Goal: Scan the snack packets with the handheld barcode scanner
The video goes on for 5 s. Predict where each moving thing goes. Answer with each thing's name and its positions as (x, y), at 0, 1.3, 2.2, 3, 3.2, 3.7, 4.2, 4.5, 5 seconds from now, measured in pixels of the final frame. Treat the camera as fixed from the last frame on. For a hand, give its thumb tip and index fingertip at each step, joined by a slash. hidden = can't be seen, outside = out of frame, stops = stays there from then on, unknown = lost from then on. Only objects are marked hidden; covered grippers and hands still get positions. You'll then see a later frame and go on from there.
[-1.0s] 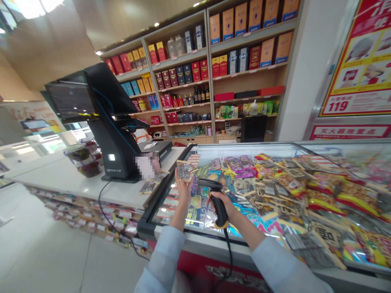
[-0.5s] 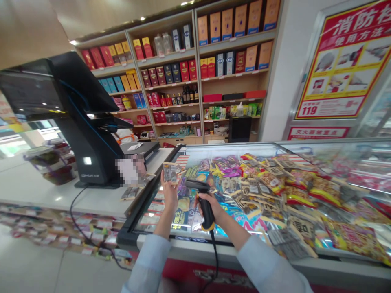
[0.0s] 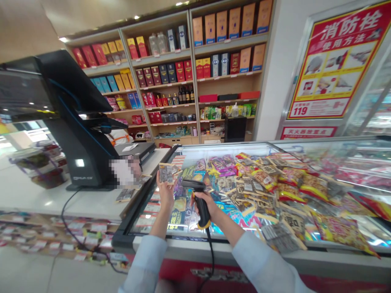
black and yellow barcode scanner: (200, 201) (326, 199) (327, 200) (218, 189) (198, 192) (188, 202) (187, 202) (190, 198) (190, 199)
small tan-edged snack packet: (166, 173) (252, 174) hidden hidden hidden hidden hidden hidden hidden
small tan-edged snack packet: (141, 181) (141, 181) (141, 181) (141, 181) (141, 181) (141, 181) (139, 181) (152, 171) (161, 171)
left hand: (168, 180)/(157, 172) (261, 183)/(258, 175) (254, 176)/(244, 169) (163, 175)/(163, 173) (150, 176)/(147, 173) (138, 185)/(128, 182) (144, 184)/(133, 179) (154, 179)/(146, 169) (161, 181)/(156, 170)
right hand: (195, 193)/(192, 198) (325, 188)/(310, 189) (322, 189)/(315, 192) (215, 180)/(212, 182) (194, 182)/(193, 185) (184, 193)/(182, 198) (183, 193)/(182, 198) (186, 190)/(183, 195) (188, 188)/(184, 195)

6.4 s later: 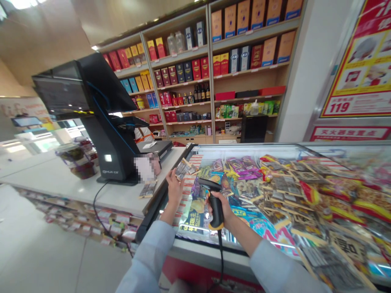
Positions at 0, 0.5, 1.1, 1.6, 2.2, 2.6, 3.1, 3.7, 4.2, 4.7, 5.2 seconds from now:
black and yellow barcode scanner: (214, 202) (217, 201) (346, 218) outside outside outside outside (259, 202) (221, 193) stops
small tan-edged snack packet: (182, 168) (183, 169) (261, 176) (292, 185) (285, 183) (289, 182) hidden hidden hidden hidden hidden
left hand: (183, 179)/(175, 169) (185, 179)/(176, 168) (267, 187)/(255, 171) (299, 194)/(290, 179) (297, 194)/(296, 181) (298, 194)/(296, 180) (277, 181)/(270, 171) (191, 181)/(190, 175) (191, 176)/(190, 169) (197, 177)/(197, 175) (197, 175)/(197, 172)
right hand: (212, 192)/(208, 198) (216, 189)/(212, 193) (342, 202)/(330, 204) outside/(383, 230) (390, 227)/(376, 230) outside/(376, 228) outside/(390, 232) (255, 192)/(251, 195) (217, 183)/(215, 188) stops

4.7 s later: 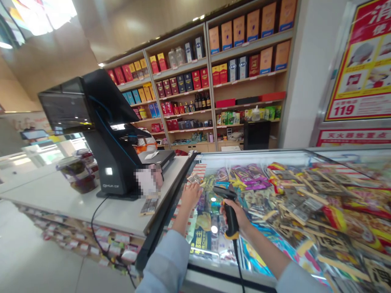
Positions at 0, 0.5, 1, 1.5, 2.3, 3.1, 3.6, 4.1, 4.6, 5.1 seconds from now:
black and yellow barcode scanner: (230, 211) (230, 212) (229, 212) (230, 213) (237, 207) (248, 202) outside outside outside outside
small tan-edged snack packet: (194, 181) (194, 181) (194, 184) (197, 181) (199, 173) (216, 182) (284, 188) (312, 192) hidden hidden
left hand: (202, 190)/(201, 187) (202, 187)/(201, 183) (196, 187)/(195, 182) (199, 186)/(191, 176) (198, 181)/(195, 173) (217, 189)/(214, 180) (289, 196)/(279, 183) (321, 205)/(307, 188) (312, 197)/(303, 189) (292, 174)/(282, 184)
right hand: (224, 199)/(223, 204) (224, 199)/(223, 205) (224, 199)/(223, 205) (225, 199)/(222, 205) (236, 195)/(230, 199) (248, 190)/(240, 192) outside outside outside outside

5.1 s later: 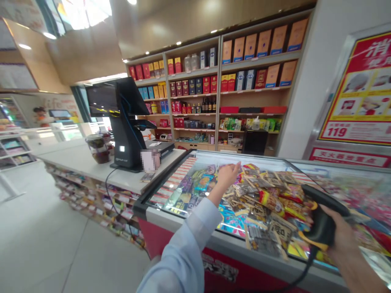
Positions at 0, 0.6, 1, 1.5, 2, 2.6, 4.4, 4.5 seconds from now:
black and yellow barcode scanner: (322, 217) (211, 186) (189, 185) (185, 188) (187, 189) (198, 195) (234, 195) (251, 197)
small tan-edged snack packet: (148, 176) (148, 176) (147, 175) (149, 176) (153, 172) (173, 165) (204, 174) hidden
right hand: (316, 208)/(311, 205) (209, 178)/(206, 180) (188, 178)/(186, 180) (185, 181)/(183, 184) (186, 180)/(183, 184) (195, 187)/(193, 191) (234, 185)/(228, 187) (250, 187)/(244, 188)

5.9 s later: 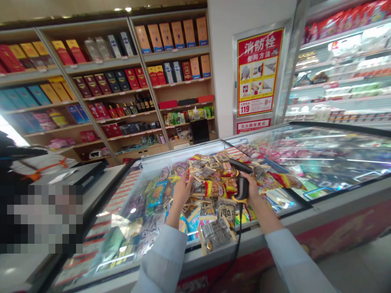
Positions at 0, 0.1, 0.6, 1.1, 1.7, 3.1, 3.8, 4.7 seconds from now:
black and yellow barcode scanner: (243, 181) (243, 181) (242, 181) (235, 181) (207, 199) (209, 203) (136, 224) (128, 234)
small tan-edged snack packet: hidden hidden (190, 187) (177, 181) (159, 173) (157, 172) (95, 220) (95, 223)
left hand: (192, 177)/(190, 171) (189, 176)/(189, 173) (192, 184)/(189, 180) unknown
right hand: (242, 172)/(233, 175) (242, 172)/(233, 176) (239, 174)/(236, 179) (232, 172)/(227, 177) (202, 188)/(199, 195) (204, 194)/(200, 200) (130, 212)/(127, 223) (124, 222)/(119, 232)

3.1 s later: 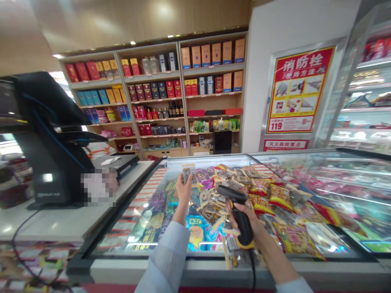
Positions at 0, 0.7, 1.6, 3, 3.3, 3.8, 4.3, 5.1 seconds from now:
black and yellow barcode scanner: (240, 216) (167, 216) (157, 223) (267, 199) (266, 200) (267, 204) (270, 205) (270, 205)
small tan-edged snack packet: (188, 173) (130, 203) (129, 206) stops
small tan-edged snack packet: hidden hidden hidden hidden (224, 189) (226, 185) (223, 182) (213, 177)
left hand: (190, 175)/(187, 174) (131, 206)/(129, 200) (125, 210)/(121, 202) (213, 188)/(210, 179) (225, 191)/(218, 180) (225, 192)/(224, 181) (221, 189)/(221, 179) (214, 185)/(210, 177)
right hand: (235, 204)/(230, 210) (165, 204)/(160, 213) (156, 211)/(151, 219) (265, 188)/(254, 193) (264, 190)/(257, 193) (264, 192)/(256, 197) (270, 193)/(258, 199) (269, 191)/(258, 196)

